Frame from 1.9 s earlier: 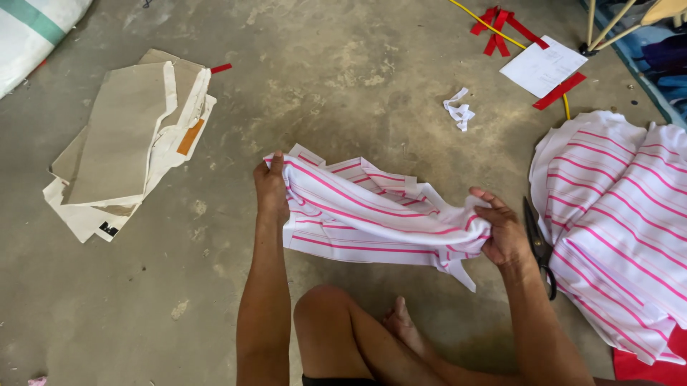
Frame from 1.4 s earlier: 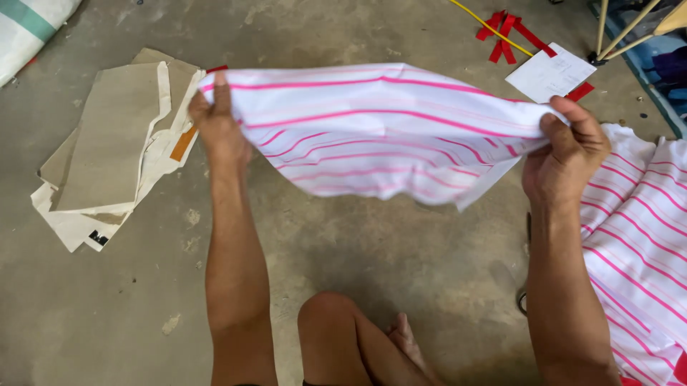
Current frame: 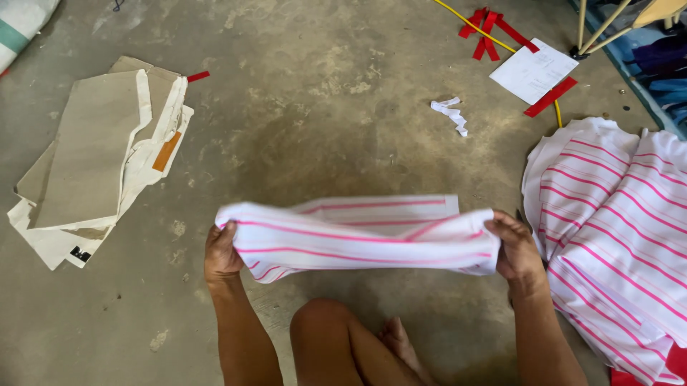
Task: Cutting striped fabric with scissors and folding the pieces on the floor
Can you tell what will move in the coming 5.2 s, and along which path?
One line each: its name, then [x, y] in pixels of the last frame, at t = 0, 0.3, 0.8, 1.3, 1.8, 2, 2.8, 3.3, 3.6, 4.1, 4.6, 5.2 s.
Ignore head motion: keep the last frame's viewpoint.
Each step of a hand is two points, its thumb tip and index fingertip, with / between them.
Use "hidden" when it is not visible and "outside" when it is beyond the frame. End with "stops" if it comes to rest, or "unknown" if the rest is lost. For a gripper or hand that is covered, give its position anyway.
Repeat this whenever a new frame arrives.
white fabric piece with pink stripes: [360, 238] [351, 208] [350, 201] [355, 204] [355, 194] [357, 192] [353, 205] [360, 189] [355, 128] [364, 173] [371, 197] [368, 194]
left hand: [235, 222]/[242, 210] [239, 192]/[240, 176] [289, 252]/[273, 249] [250, 194]/[274, 195] [314, 211]/[306, 219] [309, 208]/[298, 185] [266, 251]/[261, 252] [315, 213]/[310, 209] [288, 122]/[280, 119] [284, 226]/[283, 224] [290, 249]/[275, 242] [441, 258]/[441, 253]
right hand: [486, 225]/[482, 215] [473, 170]/[473, 151] [448, 246]/[458, 241] [469, 197]/[472, 196] [446, 215]/[443, 212] [434, 188]/[433, 180] [443, 262]/[446, 258] [415, 215]/[416, 218] [414, 119]/[417, 110] [448, 227]/[450, 214] [468, 260]/[468, 256] [459, 188]/[456, 191]

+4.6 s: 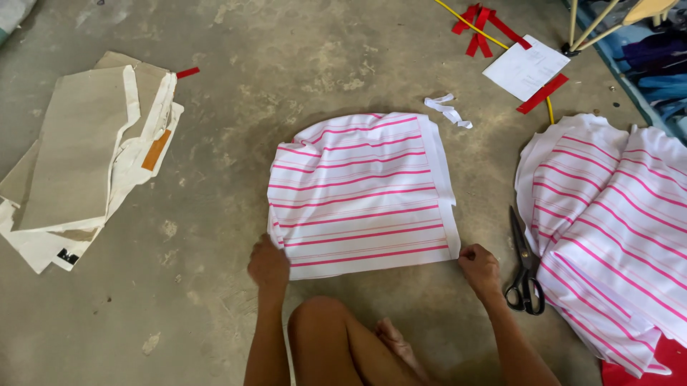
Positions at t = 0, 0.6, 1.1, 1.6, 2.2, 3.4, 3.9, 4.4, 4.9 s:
black tailor's scissors: [524, 265] [524, 265] [524, 265] [523, 254] [482, 282] [455, 291] [451, 285] [448, 284] [446, 280]
left hand: [282, 250]/[267, 243] [433, 257]/[433, 252] [432, 251]/[435, 224] [429, 260]/[418, 209] [428, 259]/[418, 208] [430, 263]/[421, 213] stops
right hand: [460, 258]/[460, 255] [451, 186]/[448, 190] [461, 227]/[463, 216] [514, 289]/[524, 273] [477, 320]/[475, 314] [450, 313]/[463, 331] [446, 303]/[455, 321] stops

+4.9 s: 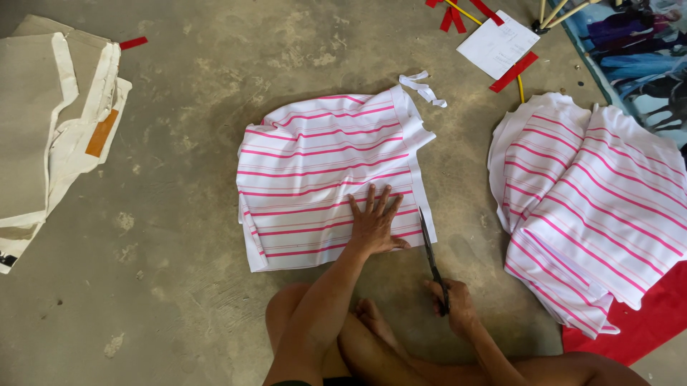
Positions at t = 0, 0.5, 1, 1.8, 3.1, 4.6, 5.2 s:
white fabric piece with pink stripes: [332, 180] [331, 181] [332, 182] [334, 183] [337, 197] stops
black tailor's scissors: [434, 267] [431, 257] [428, 242] [427, 234] [438, 270] [434, 240] [429, 224]
right hand: [425, 282]/[435, 299] [424, 271]/[433, 288] [418, 257]/[428, 270] [413, 246]/[423, 258] [428, 284]/[438, 300] [420, 254]/[430, 268] [418, 237]/[425, 250]

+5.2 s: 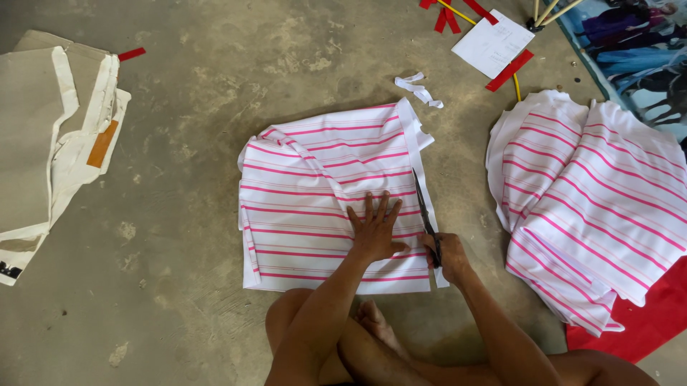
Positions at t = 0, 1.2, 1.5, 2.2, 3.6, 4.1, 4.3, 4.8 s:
white fabric piece with pink stripes: [335, 200] [334, 198] [338, 219] [345, 234] [354, 222] [353, 222] [354, 222] [348, 217]
black tailor's scissors: [427, 223] [426, 211] [467, 231] [416, 208] [457, 217] [455, 225] [460, 222] [463, 269]
left hand: [405, 250]/[400, 202] [364, 210]/[363, 211] [377, 253]/[378, 250] [349, 158]/[351, 151] [361, 199]/[340, 159] [358, 174]/[348, 145] [392, 177]/[368, 157] [420, 233]/[397, 184]
right hand: [417, 237]/[425, 249] [436, 245]/[440, 244] [469, 264]/[475, 264] [427, 236]/[428, 232] [455, 247]/[462, 245] [459, 257]/[465, 256] [450, 251]/[464, 250] [456, 287]/[473, 298]

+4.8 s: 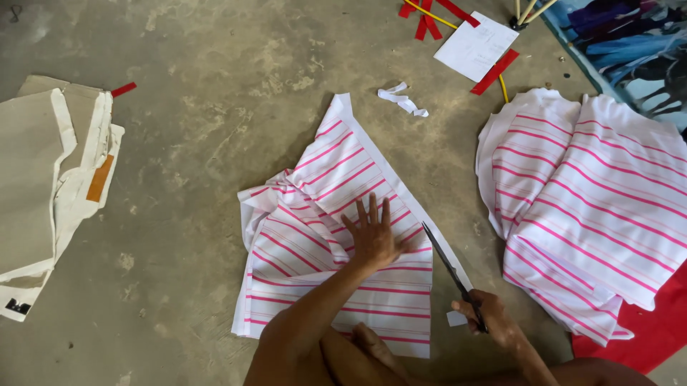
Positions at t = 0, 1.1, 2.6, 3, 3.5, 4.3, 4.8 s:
black tailor's scissors: [458, 283] [458, 297] [434, 266] [428, 256] [423, 244] [418, 233] [410, 222]
left hand: [412, 247]/[385, 199] [429, 261]/[400, 223] [407, 250]/[404, 252] [410, 250]/[405, 251] [409, 251]/[406, 249] [391, 220]/[385, 207] [367, 193]/[351, 168]
right hand: [452, 302]/[469, 312] [452, 315]/[466, 324] [430, 285]/[441, 299] [423, 274]/[435, 283] [414, 261]/[427, 270] [416, 249]/[425, 258] [405, 238]/[417, 247]

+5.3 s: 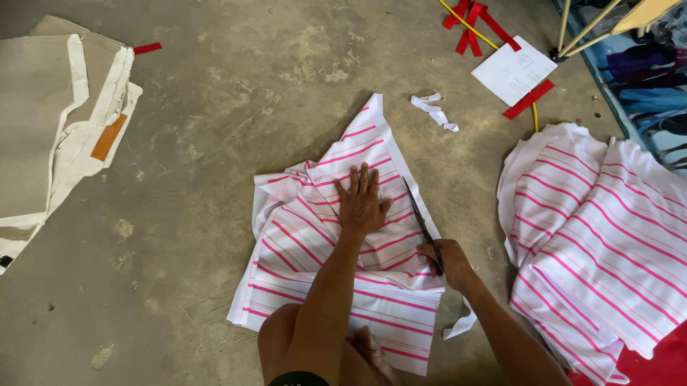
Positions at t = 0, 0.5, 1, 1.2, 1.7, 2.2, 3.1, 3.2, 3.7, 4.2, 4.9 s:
white fabric piece with pink stripes: [343, 238] [343, 240] [343, 239] [343, 238] [344, 239] [351, 255] [349, 260] [348, 260] stops
black tailor's scissors: [426, 233] [422, 234] [426, 218] [426, 219] [425, 215] [465, 261] [457, 297] [452, 288] [437, 268] [430, 254] [421, 238]
left hand: [391, 201]/[375, 171] [392, 203]/[376, 172] [400, 210]/[378, 174] [400, 209]/[379, 174] [401, 210]/[380, 174] [406, 236]/[404, 203] [410, 234]/[384, 185] [408, 234]/[377, 184] stops
right hand: [418, 247]/[426, 257] [414, 250]/[419, 258] [420, 235]/[428, 243] [420, 237]/[429, 245] [416, 231]/[428, 242] [454, 284]/[461, 292] [452, 317]/[462, 328] [446, 304]/[458, 319] [430, 283]/[445, 295] [421, 268]/[433, 280] [413, 254]/[425, 265]

